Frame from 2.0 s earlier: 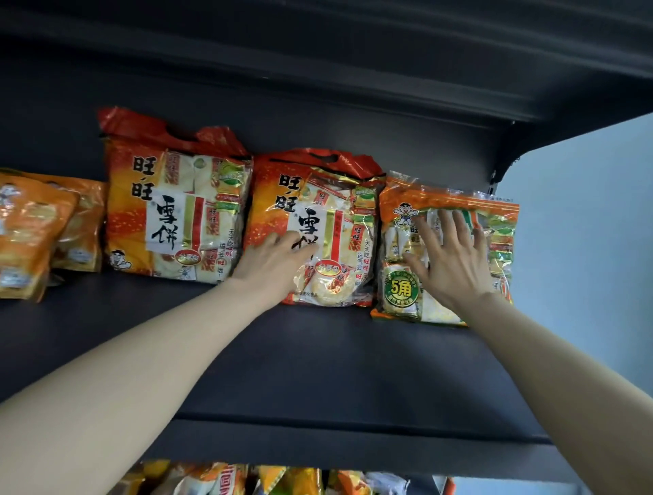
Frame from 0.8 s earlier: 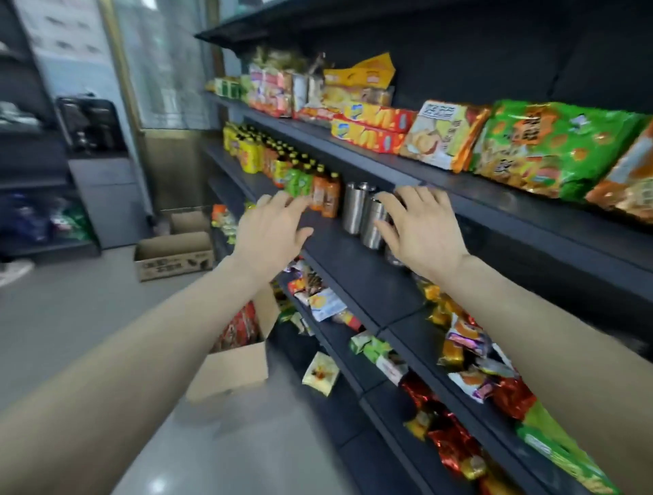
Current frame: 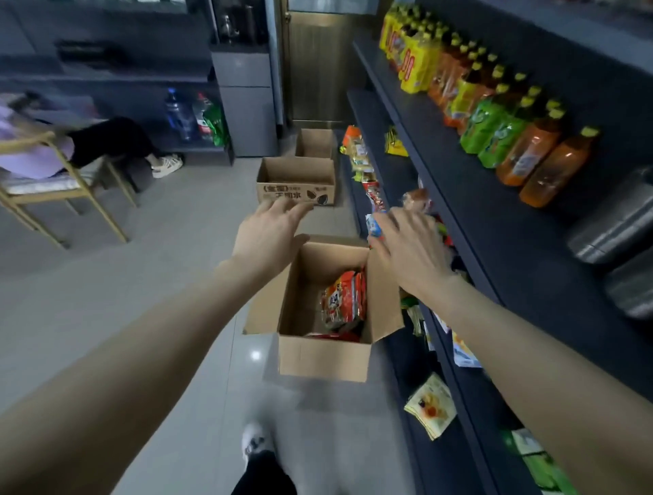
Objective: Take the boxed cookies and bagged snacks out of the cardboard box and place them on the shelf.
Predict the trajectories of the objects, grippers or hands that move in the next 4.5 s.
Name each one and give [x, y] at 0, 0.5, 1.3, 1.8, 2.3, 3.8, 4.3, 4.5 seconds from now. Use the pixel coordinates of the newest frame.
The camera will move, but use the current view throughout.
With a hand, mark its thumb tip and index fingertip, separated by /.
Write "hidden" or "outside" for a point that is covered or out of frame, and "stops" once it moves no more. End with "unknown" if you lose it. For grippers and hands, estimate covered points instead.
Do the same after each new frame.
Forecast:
red-orange snow rice cracker bag: [340, 300] [340, 300] [340, 300] [339, 296] [330, 299] [318, 241] [316, 217] [327, 227]
red-orange snow rice cracker bag: [360, 294] [360, 294] [360, 294] [360, 289] [352, 293] [369, 248] [373, 249] [392, 285]
left hand: [309, 234]/[311, 198] [307, 223]/[314, 208] [325, 292]/[335, 280] [334, 300]/[348, 287] [328, 286]/[333, 281] [315, 224]/[307, 218] [303, 175]/[309, 178] [322, 171]/[337, 174]
right hand: [375, 237]/[382, 220] [358, 226]/[367, 223] [353, 296]/[359, 292] [355, 305]/[360, 291] [354, 299]/[358, 289] [375, 245]/[384, 224] [379, 247]/[388, 232] [402, 283]/[418, 262]

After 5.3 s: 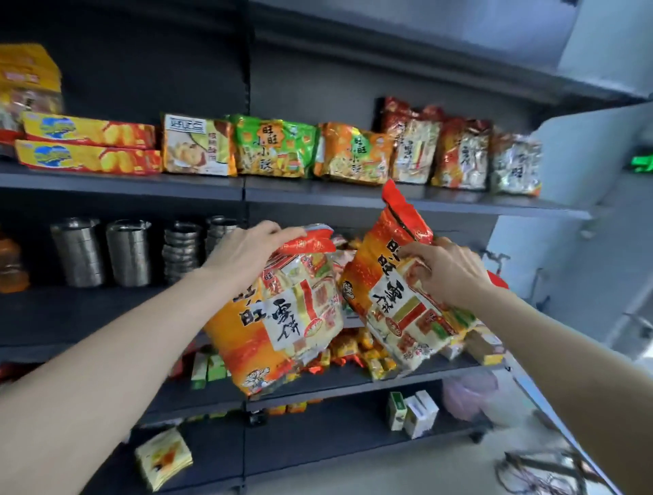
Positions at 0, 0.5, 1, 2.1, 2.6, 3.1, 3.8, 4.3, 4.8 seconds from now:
red-orange snow rice cracker bag: [281, 314] [378, 247] [387, 220] [388, 206] [401, 209] [445, 193] [521, 160] [480, 161] [483, 165]
red-orange snow rice cracker bag: [406, 291] [528, 210] [495, 168] [421, 159] [435, 149] stops
left hand: [268, 244]/[304, 222] [388, 174]/[405, 162] [382, 161]/[406, 148] [379, 153]/[392, 151] [393, 151]/[401, 151] [436, 134]/[453, 126] [441, 169]/[442, 146] [423, 182]/[428, 150] [414, 179]/[426, 147]
right hand: [416, 264]/[398, 249] [539, 185]/[520, 172] [515, 137]/[502, 126] [410, 140]/[411, 128] [436, 144]/[426, 142] [464, 169]/[467, 144] [545, 130]/[558, 123] [490, 139]/[499, 125] [471, 169]/[472, 143]

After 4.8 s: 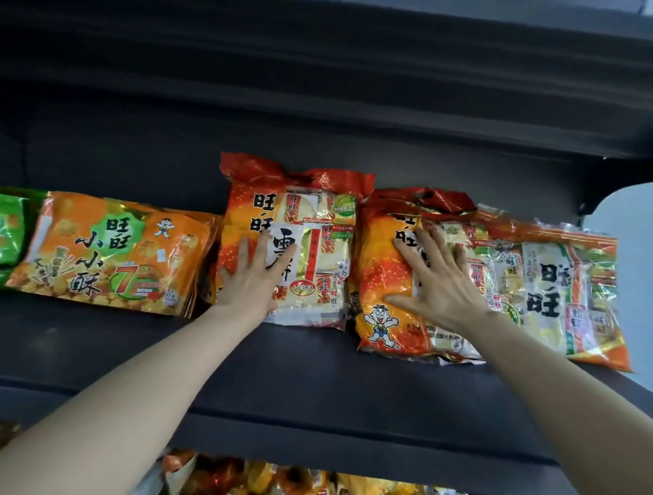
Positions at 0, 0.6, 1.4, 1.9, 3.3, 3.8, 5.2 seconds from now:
left hand: [270, 300]/[290, 239] [271, 295]/[279, 248] outside unknown
right hand: [384, 295]/[398, 235] [372, 272]/[385, 242] outside unknown

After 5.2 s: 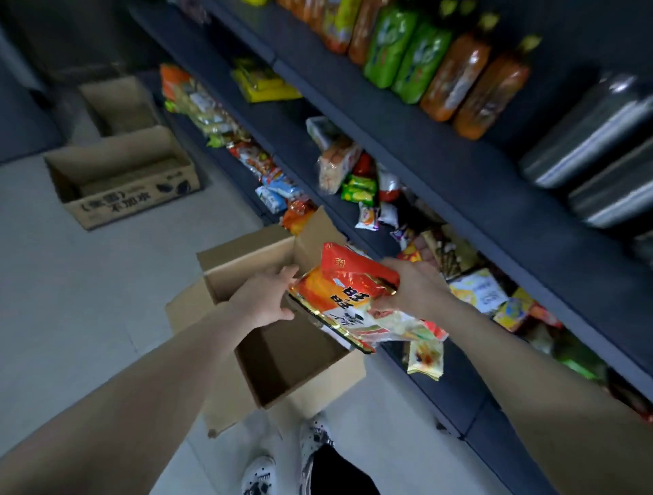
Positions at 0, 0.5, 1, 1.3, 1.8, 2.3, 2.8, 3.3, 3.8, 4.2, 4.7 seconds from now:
red-orange snow rice cracker bag: [357, 301] outside hidden hidden hidden hidden hidden hidden hidden hidden hidden
left hand: [295, 315]/[296, 264] outside unknown
right hand: [369, 308]/[372, 274] outside unknown

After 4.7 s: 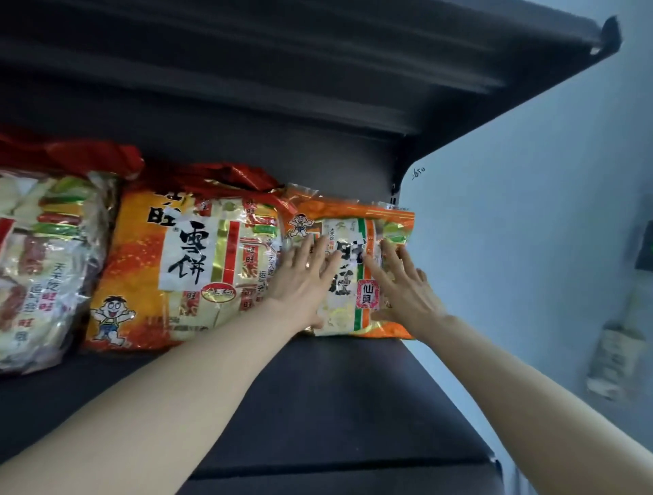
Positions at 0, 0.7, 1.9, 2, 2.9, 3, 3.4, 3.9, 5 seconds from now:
orange and clear senbei cracker bag: [347, 267] [351, 273] [356, 267] [358, 268] [361, 262] stops
left hand: [326, 319]/[338, 242] [336, 322]/[345, 240] [349, 318]/[356, 245] [344, 318]/[355, 247] [307, 303]/[335, 244] [304, 308]/[329, 243] [158, 352]/[162, 244] [171, 329]/[186, 246] [174, 325]/[183, 233]
right hand: [370, 314]/[367, 248] [358, 194]/[355, 196] [356, 211]/[352, 195] [359, 218]/[357, 197] [347, 277]/[359, 239] [350, 268]/[364, 231] [213, 327]/[218, 258] [236, 215]/[235, 188] [209, 277]/[220, 227]

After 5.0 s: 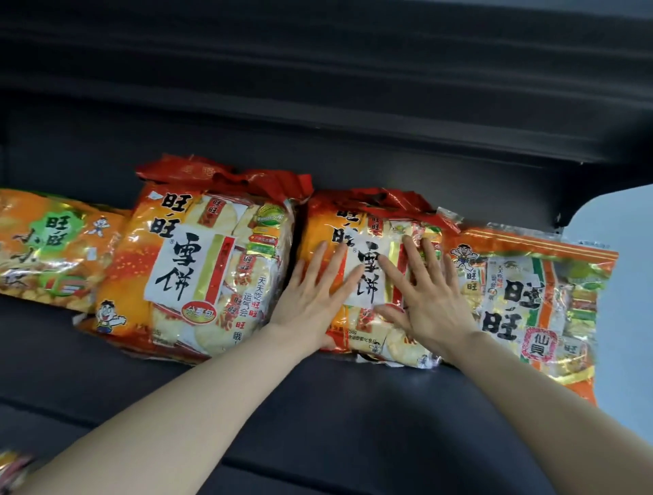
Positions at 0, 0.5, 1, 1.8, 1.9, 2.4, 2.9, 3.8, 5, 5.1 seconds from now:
red-orange snow rice cracker bag: [199, 265] [199, 265] [218, 260] [216, 252] stops
small orange rice puff snack bag: [53, 250] [53, 250] [53, 250] [53, 250] [53, 250] [53, 250] [53, 250] [78, 259] [33, 248] [33, 248]
left hand: [338, 342]/[358, 259] [195, 329]/[197, 237] [186, 316]/[188, 233] [168, 325]/[173, 231] [158, 324]/[170, 232] [123, 305]/[133, 223] [16, 277]/[24, 207] [55, 245]/[103, 206] [6, 247]/[26, 168] outside/[14, 191]
right hand: [377, 302]/[385, 254] [282, 223]/[285, 201] [287, 158]/[287, 156] [196, 287]/[205, 230] [208, 310]/[212, 246] [173, 246]/[184, 204] [88, 303]/[67, 247] [71, 237]/[113, 203] [30, 247]/[73, 200] [22, 278]/[55, 219]

